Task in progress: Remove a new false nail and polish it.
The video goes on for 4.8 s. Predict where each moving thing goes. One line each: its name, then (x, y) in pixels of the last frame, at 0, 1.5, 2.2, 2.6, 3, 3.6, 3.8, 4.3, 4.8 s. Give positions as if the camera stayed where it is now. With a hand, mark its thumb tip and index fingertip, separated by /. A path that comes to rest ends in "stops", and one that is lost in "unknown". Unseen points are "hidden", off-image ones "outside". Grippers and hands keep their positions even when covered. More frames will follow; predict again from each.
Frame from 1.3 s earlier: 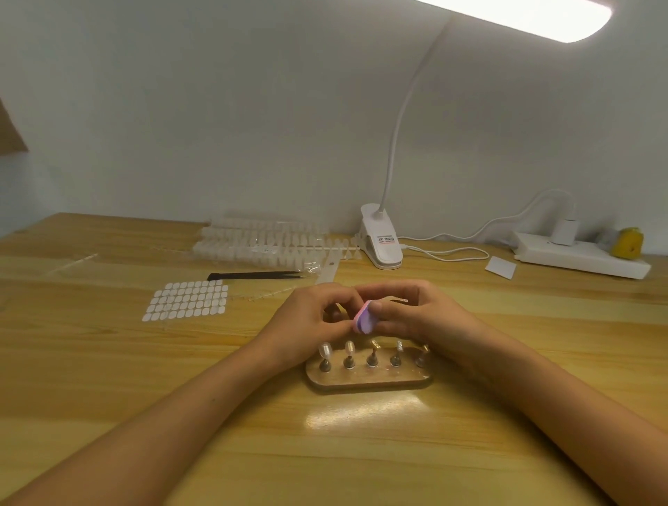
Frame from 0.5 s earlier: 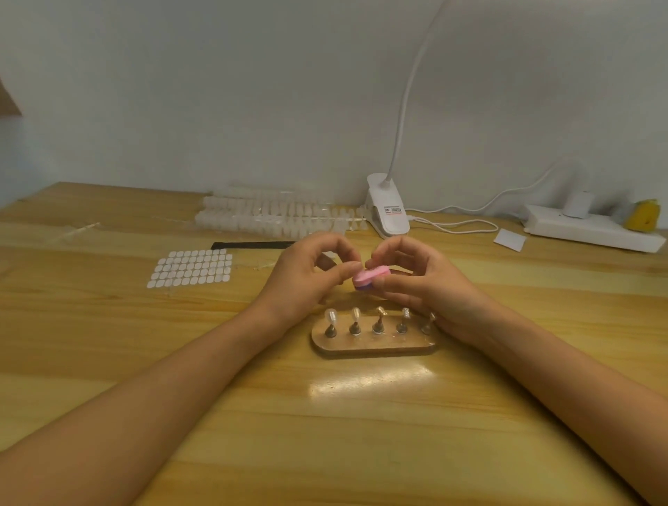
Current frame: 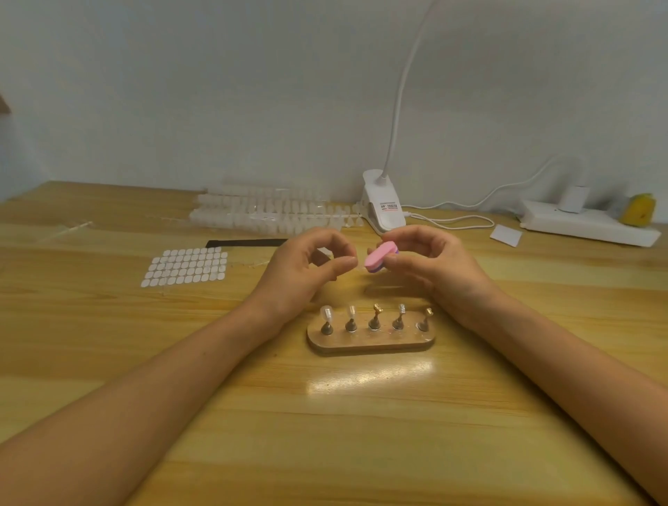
pink and purple nail buffer: (381, 257) (370, 277) (377, 259) (375, 248) (362, 279) (369, 256) (360, 283) stops
right hand: (383, 262)/(380, 242) (378, 269)/(369, 255) (381, 256)/(377, 244) (380, 249)/(375, 239) (366, 268)/(363, 257) (373, 253)/(370, 241) (363, 274)/(359, 265) (366, 268)/(363, 259) (363, 268)/(361, 259)

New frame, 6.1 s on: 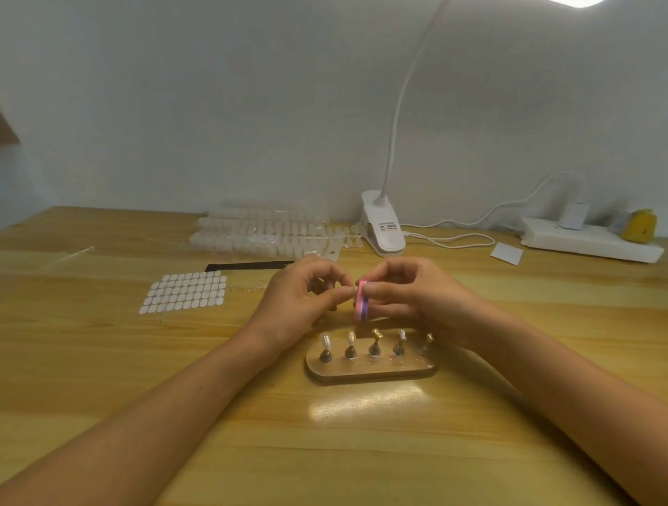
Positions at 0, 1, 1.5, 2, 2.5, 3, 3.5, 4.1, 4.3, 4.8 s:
pink and purple nail buffer: (361, 300) (370, 296) (376, 282) (394, 297) (399, 300) stops
clear false nail: (355, 289) (355, 283) (357, 285) (360, 290) (369, 279) (380, 332) stops
left hand: (353, 288)/(353, 288) (352, 282)/(353, 284) (356, 283)/(356, 285) (360, 291)/(357, 292) (373, 278)/(374, 292) (393, 353)/(378, 335) (382, 347)/(374, 340) (383, 354)/(379, 339) (367, 290)/(378, 306) (388, 285)/(386, 279)
right hand: (365, 290)/(360, 285) (373, 281)/(367, 276) (378, 270)/(372, 266) (395, 288)/(395, 278) (371, 293)/(363, 269) (387, 341)/(380, 322) (378, 342)/(374, 329) (401, 300)/(391, 291) (399, 294)/(396, 270) (414, 276)/(409, 268)

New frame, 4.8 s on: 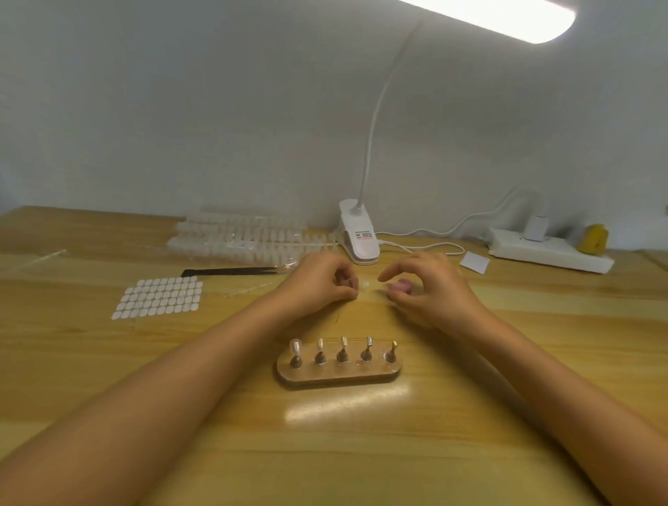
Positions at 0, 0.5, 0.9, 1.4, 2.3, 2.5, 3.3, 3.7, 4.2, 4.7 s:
pink and purple nail buffer: (401, 288) (401, 288) hidden hidden (374, 294) (350, 308) (354, 292) (351, 293) (356, 289) (351, 300)
clear false nail: (360, 287) (353, 297) (347, 300) (342, 298) (335, 293) stops
left hand: (360, 292)/(359, 286) (357, 304)/(365, 296) (346, 290)/(346, 291) (329, 266)/(329, 268) (334, 286)/(335, 292) (335, 288)/(337, 290) (332, 282)/(334, 287) (335, 288)/(337, 290) stops
right hand: (385, 284)/(381, 276) (358, 294)/(361, 289) (355, 298)/(359, 293) (357, 300)/(361, 302) (364, 294)/(363, 290) (336, 311)/(338, 299) (351, 301)/(357, 276) (350, 303)/(358, 282) (353, 300)/(364, 283) (350, 304)/(361, 286)

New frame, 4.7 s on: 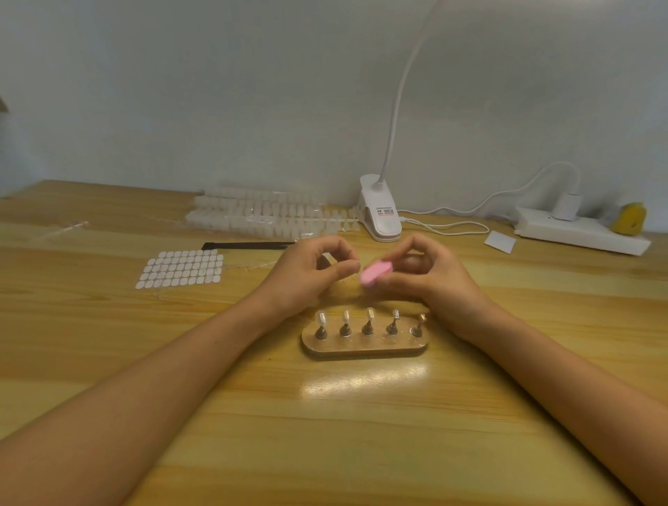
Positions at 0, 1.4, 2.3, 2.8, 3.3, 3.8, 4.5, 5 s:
pink and purple nail buffer: (376, 273) (370, 280) (379, 267) (374, 284) (378, 294) stops
clear false nail: (361, 266) (362, 272) (362, 268) (363, 270) (366, 267) (382, 264) (393, 315) (394, 315)
left hand: (359, 262)/(361, 265) (361, 268)/(363, 273) (360, 262)/(360, 266) (363, 267)/(361, 269) (365, 259)/(365, 263) (388, 256)/(384, 276) (403, 325)/(388, 319) (406, 325)/(391, 322)
right hand: (375, 278)/(385, 261) (373, 276)/(368, 267) (386, 274)/(387, 259) (384, 281)/(384, 268) (382, 269)/(387, 250) (378, 275)/(376, 258) (398, 320)/(394, 307) (397, 322)/(393, 310)

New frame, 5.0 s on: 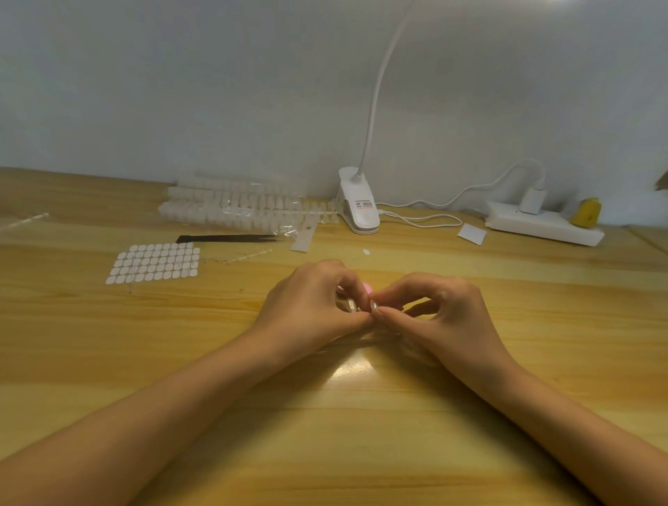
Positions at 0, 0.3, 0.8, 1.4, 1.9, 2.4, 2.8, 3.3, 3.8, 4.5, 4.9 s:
pink and purple nail buffer: (366, 289) (366, 289) (366, 289) (366, 289) (366, 289) (366, 289) (366, 289) (358, 280) (353, 253) (343, 266) (352, 258)
clear false nail: hidden hidden hidden (348, 265) (356, 247) (355, 256) (345, 252) (341, 245) stops
left hand: (385, 315)/(371, 312) (383, 316)/(368, 314) (369, 273)/(360, 280) (346, 263)/(348, 258) (341, 245)/(344, 244) (320, 258)/(322, 248) (347, 251)/(349, 243) (339, 237)/(336, 234) (342, 246)/(342, 246) (343, 241)/(345, 243) (343, 241)/(343, 244)
right hand: (376, 313)/(373, 301) (375, 313)/(372, 302) (391, 260)/(382, 257) (352, 262)/(354, 249) (359, 243)/(367, 243) (358, 247)/(358, 248) (348, 244)/(344, 247) (345, 290)/(344, 274) (350, 260)/(343, 247) (352, 258)/(340, 250) (357, 251)/(346, 245)

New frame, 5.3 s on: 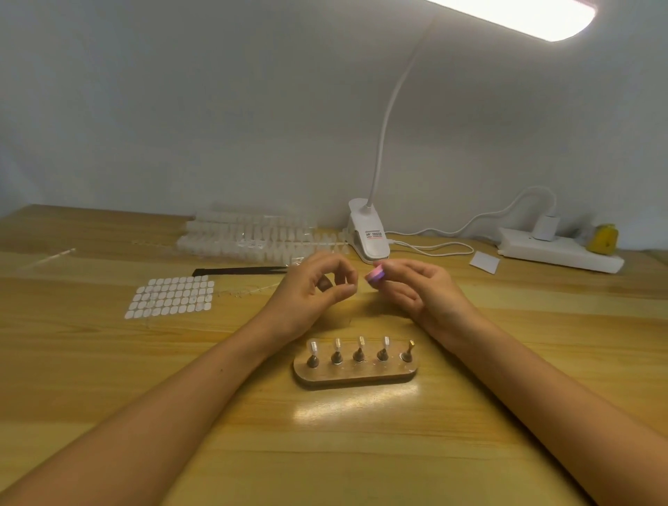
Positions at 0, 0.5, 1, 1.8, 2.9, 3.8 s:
pink and purple nail buffer: (375, 274) (374, 302) hidden hidden (374, 304) (374, 304)
wooden nail stand with five pegs: (356, 366) (356, 366) (356, 366) (356, 366) (607, 326) outside
clear false nail: (357, 287) (364, 286) (392, 296) (410, 343) hidden hidden
left hand: (356, 281)/(359, 284) (363, 281)/(363, 285) (400, 294)/(398, 302) (425, 347)/(407, 338) (504, 341)/(503, 269) (510, 357)/(510, 345)
right hand: (380, 268)/(369, 265) (374, 305)/(371, 286) (395, 302)/(390, 284) (415, 348)/(412, 342) (633, 358)/(647, 340) outside

